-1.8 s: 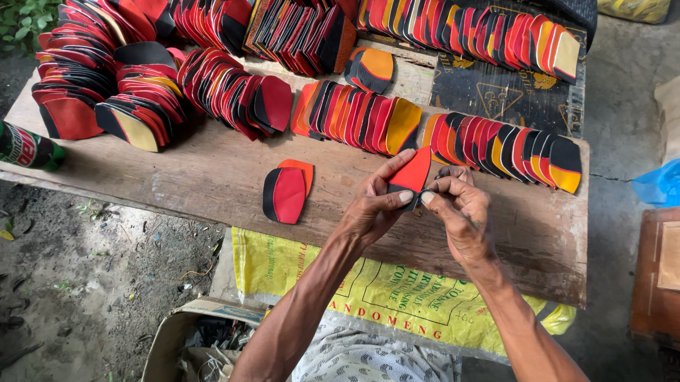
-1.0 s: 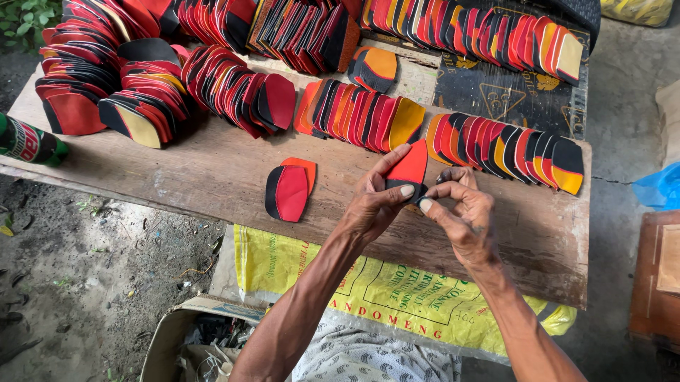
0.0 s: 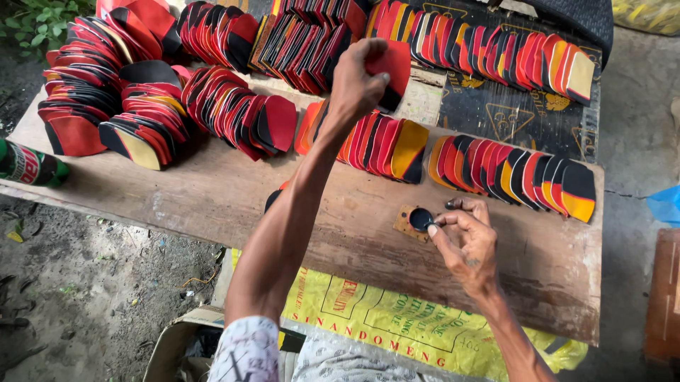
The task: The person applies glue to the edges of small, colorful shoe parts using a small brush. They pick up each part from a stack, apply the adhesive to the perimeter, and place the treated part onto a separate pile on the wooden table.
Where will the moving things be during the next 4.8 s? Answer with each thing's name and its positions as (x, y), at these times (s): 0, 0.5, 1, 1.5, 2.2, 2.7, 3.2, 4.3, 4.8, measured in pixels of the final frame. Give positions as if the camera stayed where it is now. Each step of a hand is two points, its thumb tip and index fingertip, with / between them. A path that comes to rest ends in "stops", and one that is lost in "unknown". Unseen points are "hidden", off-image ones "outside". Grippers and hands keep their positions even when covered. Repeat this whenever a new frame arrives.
red-orange and black shoe part: (390, 72) (396, 84) (379, 92) stops
crimson shoe part with black side strip: (272, 202) (272, 202) (272, 202) (285, 219) (388, 224) (412, 232) (412, 239) (414, 214) (411, 207)
small black glue applicator: (431, 225) (435, 219) (434, 219) (416, 223) (429, 221) (438, 217) (447, 211) (434, 225) (427, 237)
left hand: (382, 74)/(381, 42) (382, 94)/(386, 75) (306, 199)/(303, 158) (290, 214)/(285, 186) (390, 227)/(394, 194) (411, 237)/(419, 200) (410, 245)/(423, 208) (413, 236)/(419, 183) (411, 227)/(413, 178)
right hand: (432, 231)/(434, 225) (436, 224)/(437, 217) (434, 224)/(438, 216) (423, 226)/(418, 221) (432, 230)/(436, 221) (445, 223)/(443, 217) (456, 218)/(454, 210) (437, 233)/(437, 227) (430, 245)/(430, 238)

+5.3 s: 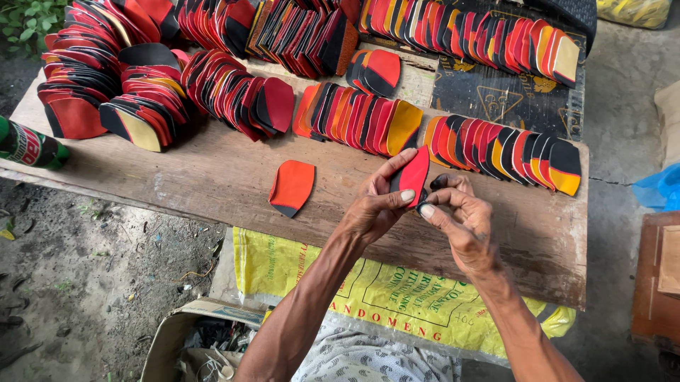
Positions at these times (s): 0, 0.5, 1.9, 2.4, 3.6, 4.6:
crimson shoe part with black side strip: (410, 177) (415, 200) (390, 49) (396, 71) (386, 75) (386, 75)
orange shoe part with black tip: (292, 188) (292, 188) (292, 188) (292, 188) (288, 188) (403, 203)
small black glue applicator: (422, 207) (444, 183) (435, 207) (435, 201) (415, 198) (426, 199)
left hand: (410, 197)/(413, 152) (407, 219)/(422, 172) (383, 55)/(385, 24) (386, 81)/(388, 66) (303, 192)/(304, 168) (407, 209)/(410, 173)
right hand: (427, 212)/(428, 206) (450, 188)/(449, 183) (436, 212)/(439, 207) (436, 208)/(437, 203) (420, 202)/(418, 197) (432, 208)/(430, 203)

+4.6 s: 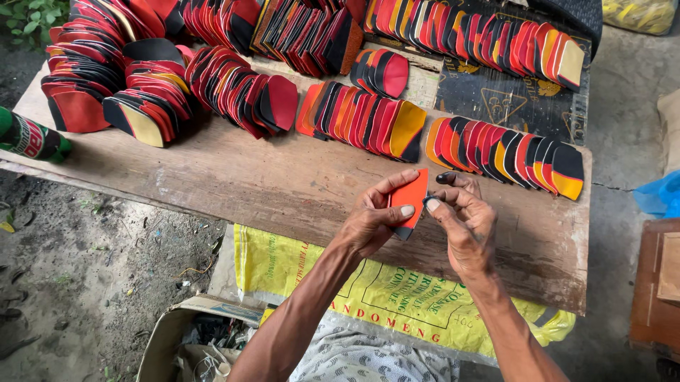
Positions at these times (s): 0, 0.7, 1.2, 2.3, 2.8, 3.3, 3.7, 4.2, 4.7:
orange shoe part with black tip: (408, 202) (409, 216) (411, 195) (410, 185) (408, 181) (410, 185) (416, 200) (400, 62) (407, 73)
small black glue applicator: (429, 199) (440, 193) (433, 195) (427, 205) (426, 210) (422, 215) (441, 193) stops
left hand: (409, 209)/(413, 174) (407, 228)/(420, 191) (410, 216)/(414, 166) (413, 210)/(411, 159) (413, 204)/(409, 155) (415, 211)/(412, 158) (411, 227)/(422, 171) (395, 64)/(400, 40) (394, 71)/(403, 55)
right hand: (435, 208)/(432, 204) (448, 198)/(448, 193) (437, 204)/(438, 199) (430, 213)/(429, 208) (429, 219)/(429, 211) (427, 222)/(428, 216) (445, 201)/(447, 195) stops

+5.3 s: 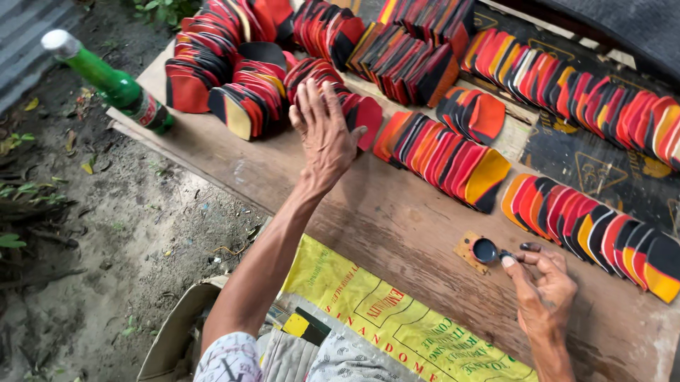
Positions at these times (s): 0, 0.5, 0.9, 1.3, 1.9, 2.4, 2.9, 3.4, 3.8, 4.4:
small black glue applicator: (505, 256) (504, 254) (506, 256) (504, 260) (487, 255) (490, 256) (511, 255) (513, 260) (526, 250) (512, 264)
bunch of red and black shoe parts: (346, 112) (345, 112) (340, 167) (352, 203) (344, 202) stops
red shoe part with black patch: (367, 122) (364, 122) (364, 181) (376, 218) (392, 219) (403, 216) (474, 253) (479, 259) (482, 268) (482, 260)
left hand: (362, 128)/(323, 82) (356, 124)/(329, 92) (355, 180)/(317, 135) (373, 221)/(327, 160) (381, 219)/(396, 202) (399, 227)/(407, 207) (473, 262)/(483, 232) (480, 269)/(492, 238) (479, 279)/(497, 250) (480, 271)/(495, 239)
right hand: (508, 263)/(514, 258) (508, 263)/(515, 258) (508, 262)/(514, 256) (505, 267)/(512, 263) (493, 262)/(489, 254) (496, 265)/(499, 256) (514, 264)/(522, 256) (518, 269)/(519, 263) (533, 257)/(534, 251) (519, 272)/(519, 267)

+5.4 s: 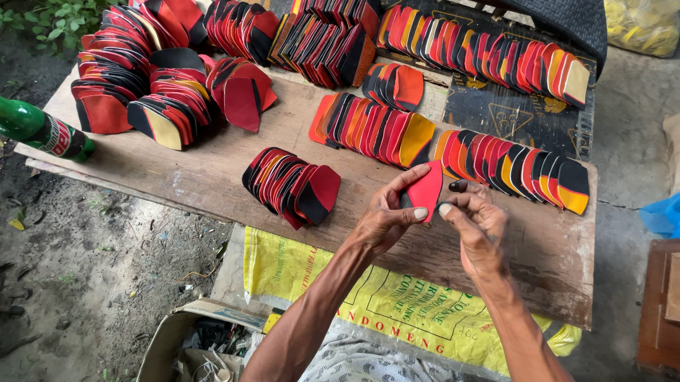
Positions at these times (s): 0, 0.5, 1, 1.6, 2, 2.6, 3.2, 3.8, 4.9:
small black glue applicator: (441, 206) (441, 206) (436, 209) (446, 198) (438, 209) (449, 193) (443, 200) stops
red shoe part with black patch: (423, 191) (423, 188) (419, 186) (424, 194) (419, 189) (422, 204) (425, 72) (416, 84) (416, 84)
pink-red and dark gray shoe part: (319, 193) (319, 193) (319, 193) (319, 193) (319, 193) (319, 193) (319, 193) (319, 193) (395, 200)
left hand: (423, 215)/(427, 169) (427, 210)/(426, 168) (423, 205)/(421, 166) (424, 215)/(428, 173) (421, 209)/(422, 167) (413, 230)/(429, 182) (417, 78)/(424, 55) (401, 81)/(408, 66) (399, 204)/(399, 173)
right hand: (444, 213)/(444, 209) (444, 212)/(445, 207) (441, 216)/(442, 209) (449, 204)/(451, 200) (443, 217)/(443, 212) (453, 198)/(452, 196) (445, 204)/(446, 199) stops

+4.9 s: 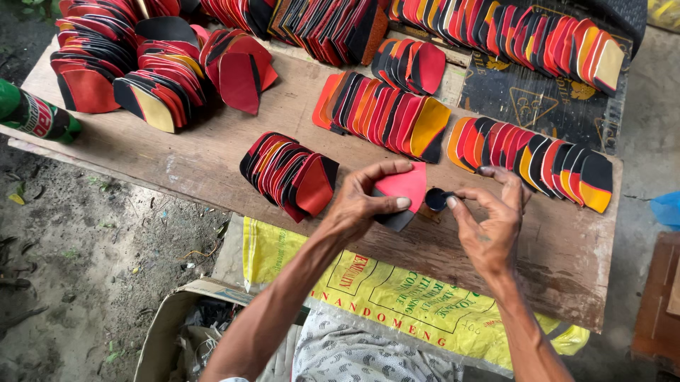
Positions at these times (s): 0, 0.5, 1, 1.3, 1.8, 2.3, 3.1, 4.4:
small black glue applicator: (447, 196) (448, 202) (450, 202) (447, 208) (455, 199) (462, 188) (463, 186) (446, 203)
pink-red and dark gray shoe part: (401, 195) (425, 191) (430, 195) (430, 195) (429, 202) (425, 208) (422, 207) (428, 185)
left hand: (405, 203)/(406, 168) (428, 205)/(431, 169) (431, 209)/(439, 174) (432, 210)/(439, 175) (424, 220)/(442, 183) (418, 226)/(439, 190) (415, 226)/(437, 190) (432, 208)/(441, 162)
right hand: (450, 204)/(457, 194) (453, 211)/(453, 205) (455, 210)/(456, 204) (454, 212)/(454, 206) (460, 206)/(460, 201) (466, 193)/(467, 189) (472, 191)/(475, 186) (451, 209)/(451, 206)

